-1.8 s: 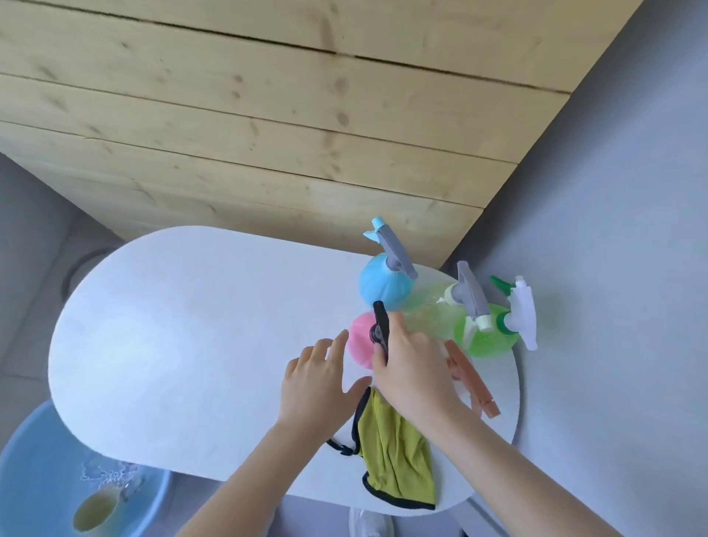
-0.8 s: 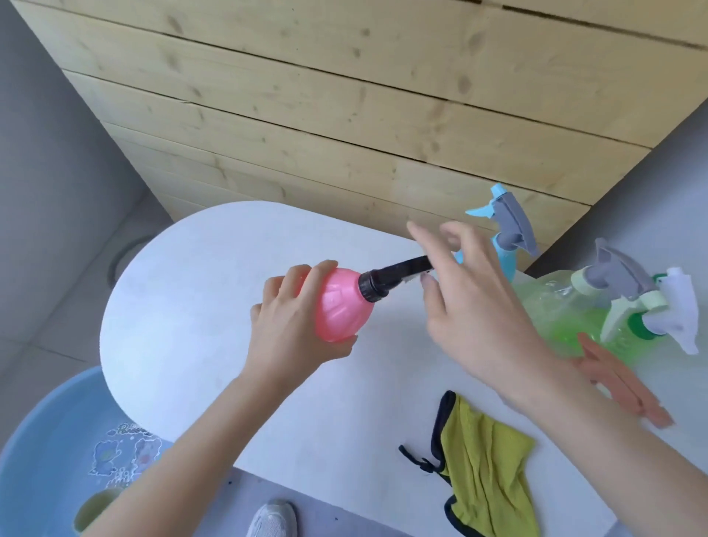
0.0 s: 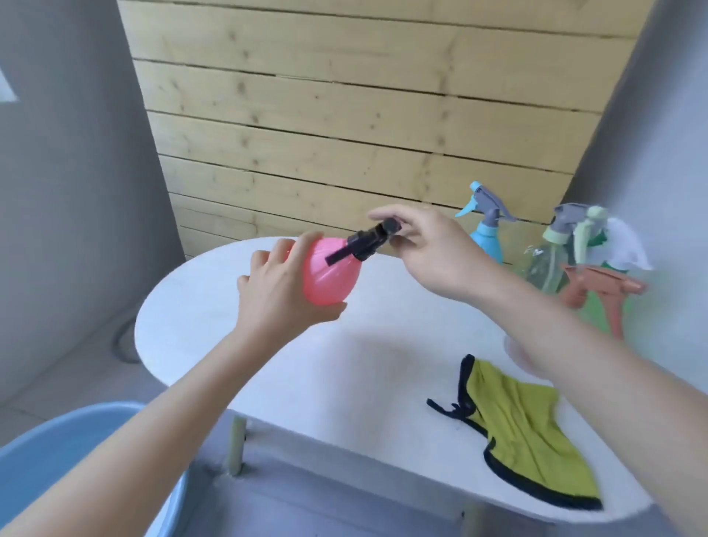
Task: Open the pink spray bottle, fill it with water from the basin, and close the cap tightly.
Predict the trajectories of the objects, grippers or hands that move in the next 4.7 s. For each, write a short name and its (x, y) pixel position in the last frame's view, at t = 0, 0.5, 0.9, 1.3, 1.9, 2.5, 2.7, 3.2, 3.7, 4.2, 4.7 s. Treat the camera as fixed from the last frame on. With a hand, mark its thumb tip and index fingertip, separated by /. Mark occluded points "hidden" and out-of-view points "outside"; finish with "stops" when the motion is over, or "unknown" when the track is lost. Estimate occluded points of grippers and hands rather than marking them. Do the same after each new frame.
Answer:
pink spray bottle body: (330, 271) (341, 310) (338, 318) (316, 309) (271, 305) (183, 324) (160, 335) (61, 377) outside outside (80, 490)
black trigger spray head: (367, 241) (420, 280) (394, 245) (377, 288) (403, 272) (320, 313) (286, 333) (271, 338) (278, 336) (278, 336) hidden
left hand: (342, 306)/(320, 235) (362, 351)/(327, 253) (364, 350)/(319, 264) (340, 341)/(299, 258) (303, 338)/(250, 261) (222, 322)/(173, 280) (200, 334)/(155, 291) (102, 371)/(66, 334) outside outside outside
right hand: (395, 237)/(364, 217) (442, 276)/(397, 263) (400, 269)/(412, 263) (413, 260)/(373, 251) (400, 268)/(391, 248) (322, 307)/(337, 284) (290, 330)/(307, 314) (278, 328)/(299, 321) outside outside (63, 520)/(95, 450)

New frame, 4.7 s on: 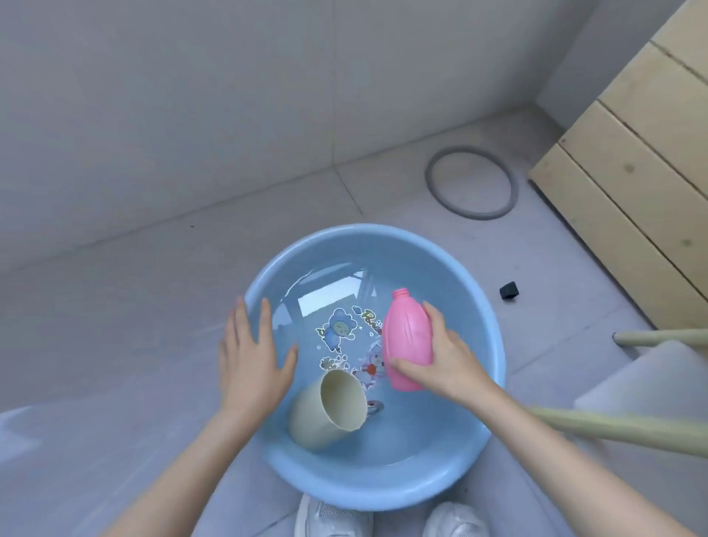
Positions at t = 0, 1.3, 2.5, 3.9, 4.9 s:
pink spray bottle body: (407, 341) (396, 349) stops
left hand: (291, 346)/(260, 304) (281, 349)/(246, 312) stops
right hand: (389, 361)/(424, 302) (371, 367)/(414, 317) (372, 370)/(413, 322) stops

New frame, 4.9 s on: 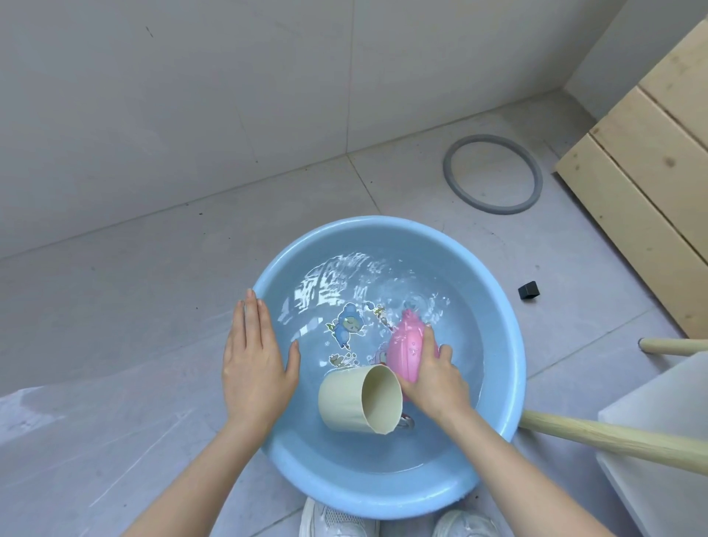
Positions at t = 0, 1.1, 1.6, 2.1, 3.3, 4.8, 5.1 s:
pink spray bottle body: (407, 350) (406, 349) (407, 350) (407, 351) (408, 349) (424, 328) (437, 319)
right hand: (381, 368)/(428, 324) (380, 366)/(428, 323) (382, 367)/(427, 324) (382, 367)/(428, 323) (383, 370)/(428, 325) (398, 351)/(448, 293) (410, 350)/(463, 285)

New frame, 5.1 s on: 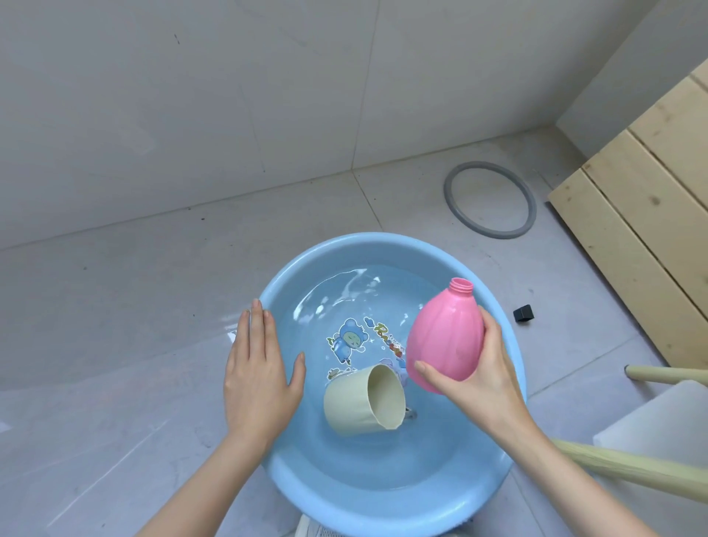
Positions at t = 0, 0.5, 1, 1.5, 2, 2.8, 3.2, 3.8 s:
pink spray bottle body: (446, 338) (487, 327) (440, 316) (325, 322) (255, 346) (232, 355) (259, 360) (262, 360)
cream mug with copper handle: (364, 401) (364, 401) (364, 401) (364, 401) (369, 399) (379, 382) (432, 343) (393, 322)
left hand: (297, 352)/(263, 318) (350, 353)/(321, 295) (471, 397)/(431, 253) (364, 375)/(321, 270) (292, 384)/(249, 299) (265, 394)/(227, 314) (300, 395)/(253, 322) (290, 400)/(258, 320)
right hand: (418, 368)/(471, 305) (440, 382)/(523, 298) (407, 410)/(474, 275) (437, 365)/(429, 299) (398, 416)/(391, 407) (415, 391)/(417, 425) (472, 391)/(472, 387) (411, 366)/(415, 353)

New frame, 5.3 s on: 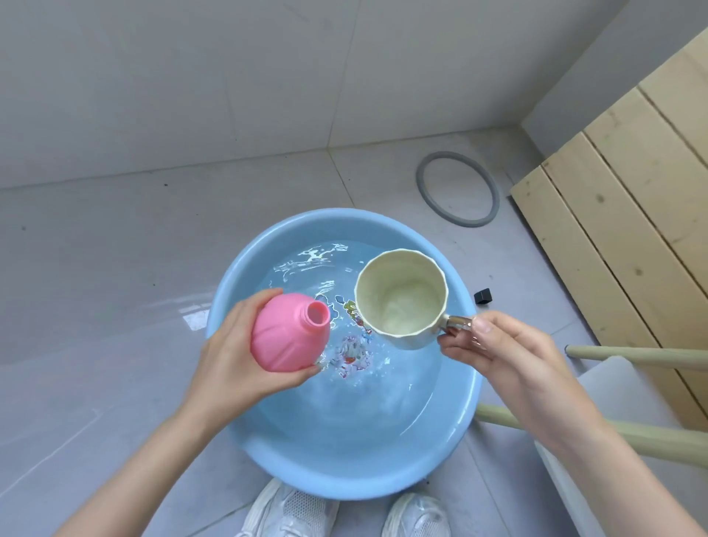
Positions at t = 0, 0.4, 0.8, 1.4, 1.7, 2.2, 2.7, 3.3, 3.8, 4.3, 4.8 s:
pink spray bottle body: (290, 332) (292, 344) stops
cream mug with copper handle: (403, 299) (360, 318) (334, 316) (329, 312) (335, 309) (334, 311) (313, 314) (301, 314) (300, 312) (306, 310) (313, 306)
left hand: (321, 375)/(287, 291) (319, 381)/(284, 302) (319, 382)/(283, 305) (320, 380)/(280, 305) (319, 378)/(279, 305) stops
right hand: (489, 332)/(457, 347) (437, 334)/(423, 345) (419, 327)/(413, 335) (420, 320)/(415, 335) (428, 318)/(419, 331) (421, 317)/(423, 333) (416, 323)/(414, 330) (414, 320)/(411, 325) (412, 319)/(410, 328) (411, 317)/(414, 326) (410, 313)/(414, 328)

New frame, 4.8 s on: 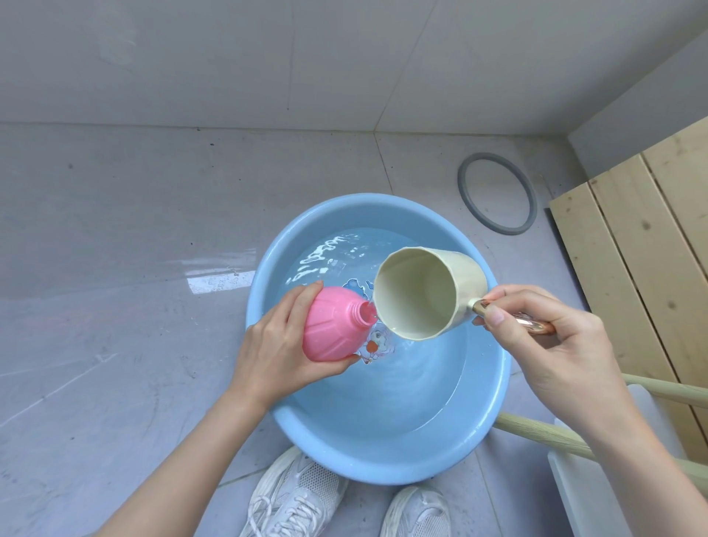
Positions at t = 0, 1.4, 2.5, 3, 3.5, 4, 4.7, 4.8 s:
cream mug with copper handle: (429, 292) (432, 286) (433, 277) (432, 276) (431, 274) (433, 272) (439, 267) (438, 268)
right hand: (480, 312)/(479, 328) (503, 306)/(479, 317) (499, 300)/(482, 318) (485, 306)/(482, 318) (483, 306)/(482, 316) (485, 306)/(482, 311) (486, 311)/(487, 316) (485, 312)/(487, 317)

